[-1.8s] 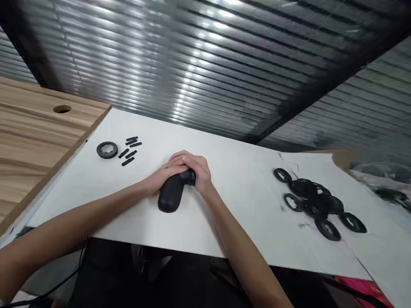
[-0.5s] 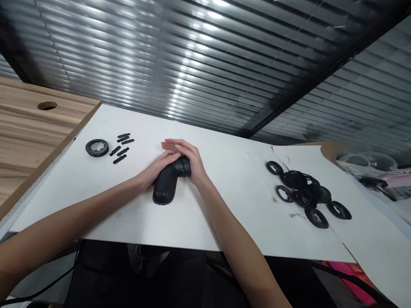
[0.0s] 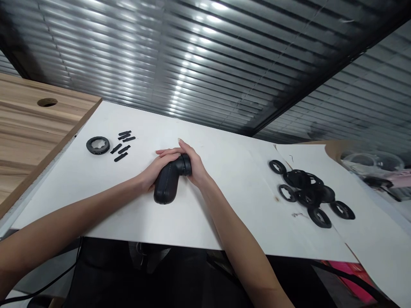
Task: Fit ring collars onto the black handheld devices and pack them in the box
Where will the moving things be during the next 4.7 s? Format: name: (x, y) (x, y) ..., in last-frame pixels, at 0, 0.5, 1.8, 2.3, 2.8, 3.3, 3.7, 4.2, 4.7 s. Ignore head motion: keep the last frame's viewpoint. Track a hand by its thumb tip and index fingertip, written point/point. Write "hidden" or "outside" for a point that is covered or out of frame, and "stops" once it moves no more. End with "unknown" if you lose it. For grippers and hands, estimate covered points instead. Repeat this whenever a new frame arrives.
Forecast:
black handheld device: (170, 178) (166, 180) (161, 155) (158, 156) (159, 155) (165, 153) (165, 152) (166, 152) (170, 152)
left hand: (181, 151)/(179, 162) (177, 155)/(180, 157) (175, 144)/(168, 136) (173, 143)/(173, 139) (168, 134)/(170, 149) (169, 147)/(173, 139) (164, 137)/(168, 137) (164, 127)/(173, 135) (171, 135)/(174, 132)
right hand: (177, 136)/(160, 155) (176, 147)/(177, 161) (177, 138)/(172, 147) (174, 147)/(170, 139) (169, 153)/(171, 136) (184, 150)/(170, 138) (182, 144)/(172, 138) (186, 131)/(176, 144) (190, 130)/(179, 150)

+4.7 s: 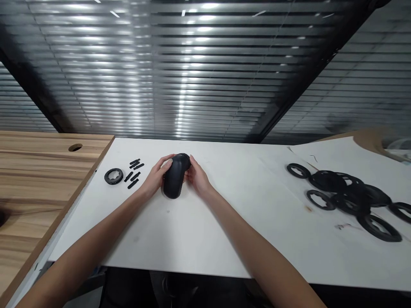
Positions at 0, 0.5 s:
right hand: (189, 152)/(183, 171) (188, 153)/(175, 165)

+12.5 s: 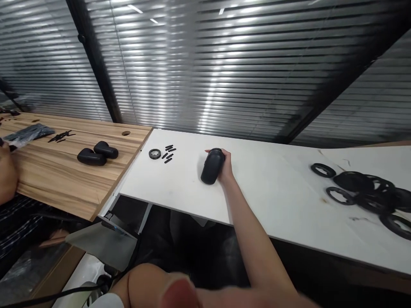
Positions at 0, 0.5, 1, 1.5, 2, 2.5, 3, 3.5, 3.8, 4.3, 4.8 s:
black handheld device: (213, 165) (222, 167) (206, 152) (207, 157) (207, 160) (212, 160) (211, 149) (223, 153) (208, 155) (215, 163) (215, 161)
right hand: (222, 148)/(208, 153) (234, 150)/(215, 154) (221, 146)/(218, 149) (211, 154)/(219, 148) (215, 155)/(220, 152) (231, 146)/(220, 155) (218, 148)/(215, 149) (231, 146)/(215, 155) (224, 147)/(216, 152) (243, 147)/(229, 162) (245, 146)/(226, 161)

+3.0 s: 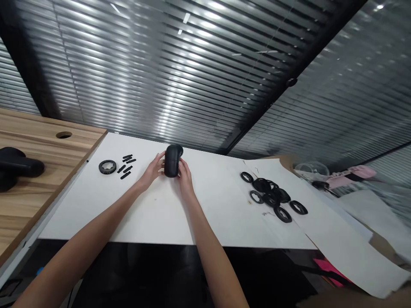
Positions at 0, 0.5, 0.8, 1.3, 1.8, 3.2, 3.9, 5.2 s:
black handheld device: (172, 160) (183, 165) (168, 167) (175, 176) (175, 174) (175, 178) (178, 178) (186, 184)
left hand: (161, 152)/(171, 154) (164, 154)/(163, 151) (172, 165)/(164, 157) (181, 184)/(174, 167) (177, 177)/(170, 163) (182, 187)/(178, 171) (181, 191)/(180, 167) (184, 195)/(187, 173)
right hand: (178, 160)/(176, 159) (190, 158)/(175, 166) (184, 159)/(176, 162) (199, 158)/(187, 172) (201, 158)/(185, 172) (193, 162)/(183, 175) (198, 161)/(192, 167) (212, 161)/(194, 170)

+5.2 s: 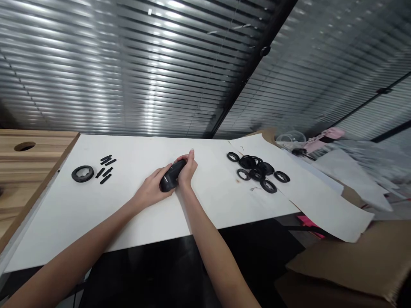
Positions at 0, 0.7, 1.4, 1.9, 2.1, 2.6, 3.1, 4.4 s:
black handheld device: (172, 175) (173, 171) (169, 169) (168, 171) (172, 176) (170, 176) (165, 172) (158, 164)
left hand: (172, 187)/(172, 164) (175, 185)/(169, 162) (174, 183)/(167, 161) (170, 182)/(169, 161) (170, 187)/(174, 165) (168, 189)/(172, 167) (164, 184)/(166, 162) (153, 176)/(157, 157)
right hand: (194, 148)/(178, 160) (201, 152)/(189, 160) (212, 160)/(195, 170) (206, 162)/(195, 169) (207, 160)/(195, 168) (193, 152)/(175, 160) (183, 151)/(174, 157) (162, 157)/(168, 157)

